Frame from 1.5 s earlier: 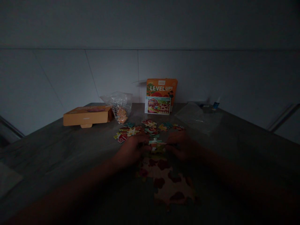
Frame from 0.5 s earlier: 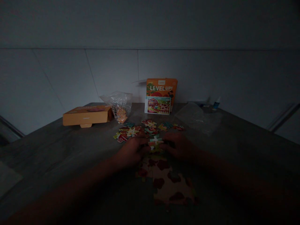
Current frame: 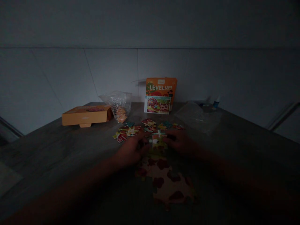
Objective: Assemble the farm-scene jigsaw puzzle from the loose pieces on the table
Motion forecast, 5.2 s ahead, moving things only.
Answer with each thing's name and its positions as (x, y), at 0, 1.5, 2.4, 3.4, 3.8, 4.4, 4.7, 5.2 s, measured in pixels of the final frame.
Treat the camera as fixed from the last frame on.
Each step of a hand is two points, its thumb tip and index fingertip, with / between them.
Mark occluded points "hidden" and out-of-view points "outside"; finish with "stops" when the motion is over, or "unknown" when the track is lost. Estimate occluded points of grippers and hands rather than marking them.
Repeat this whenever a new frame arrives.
white and green puzzle piece: (158, 137) (176, 127) hidden hidden hidden hidden hidden hidden
dark red patterned puzzle piece: hidden hidden hidden (167, 133) (167, 137) (169, 136) (183, 130) (180, 132)
left hand: (149, 146)/(151, 140) (147, 146)/(150, 144) (147, 147)/(152, 140) (143, 144)/(148, 139) (142, 144)/(148, 139) (143, 143)/(148, 141) (142, 142)/(147, 143) (140, 141)/(146, 140)
right hand: (164, 137)/(169, 142) (175, 130)/(174, 123) (171, 133)/(168, 124) (168, 137)/(167, 126) (170, 141)/(161, 128) (168, 144)/(162, 127) (185, 119)/(180, 118) (177, 125)/(175, 123)

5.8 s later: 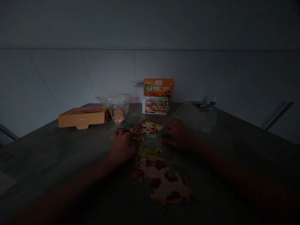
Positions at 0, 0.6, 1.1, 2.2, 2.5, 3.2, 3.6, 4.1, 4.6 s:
lime green and orange puzzle piece: hidden hidden (139, 137) (152, 143) (153, 143) stops
left hand: (135, 142)/(138, 136) (137, 144)/(139, 135) (139, 143)/(139, 130) (145, 144)/(148, 141) (147, 154)/(151, 141) (151, 165)/(148, 145) (150, 164)/(145, 150) stops
right hand: (162, 141)/(162, 135) (166, 138)/(160, 133) (170, 136)/(160, 134) (156, 144)/(163, 147) (156, 144)/(165, 147) (157, 142)/(165, 145) (158, 142)/(165, 146) (158, 142)/(165, 146) (157, 143)/(154, 132)

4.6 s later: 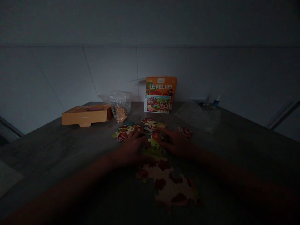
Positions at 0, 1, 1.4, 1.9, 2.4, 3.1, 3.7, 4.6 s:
lime green and orange puzzle piece: (156, 140) (159, 145) (157, 143) (158, 142) (155, 142) (157, 142) (176, 129) (173, 128)
left hand: (153, 162)/(149, 148) (153, 164)/(155, 150) (153, 164)/(154, 151) (153, 163)/(151, 152) (151, 143)/(150, 140) (150, 142)/(151, 139) (139, 140)/(137, 127) (135, 136)/(134, 127)
right hand: (160, 141)/(156, 130) (159, 142)/(157, 138) (160, 147)/(156, 137) (161, 144)/(156, 135) (160, 143)/(156, 134) (164, 136)/(159, 131) (180, 124)/(179, 122) (176, 125)/(173, 125)

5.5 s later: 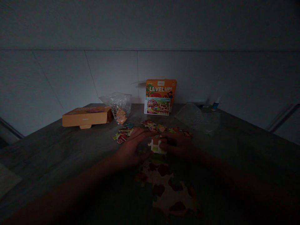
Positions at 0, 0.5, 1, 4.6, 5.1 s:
puzzle piece with white fence: (158, 146) (174, 161) stops
left hand: (150, 151)/(155, 134) (156, 168)/(159, 159) (155, 169)/(159, 161) (156, 167)/(157, 158) (156, 166)/(157, 159)
right hand: (161, 144)/(160, 143) (173, 160)/(183, 163) (174, 159)/(185, 161) unknown

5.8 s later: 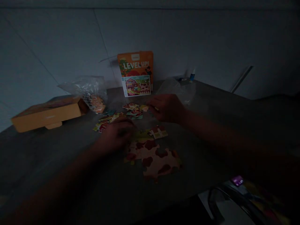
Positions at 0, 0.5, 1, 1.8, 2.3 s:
cream and red puzzle piece: hidden hidden hidden (119, 119) (130, 122)
left hand: (134, 130)/(135, 130) (112, 120)/(101, 112) (114, 122)/(111, 120) (122, 123)/(120, 111) (133, 129)/(130, 113)
right hand: (150, 106)/(146, 105) (152, 122)/(152, 122) (152, 123)/(151, 124) (148, 129)/(148, 130) (145, 127)/(140, 117)

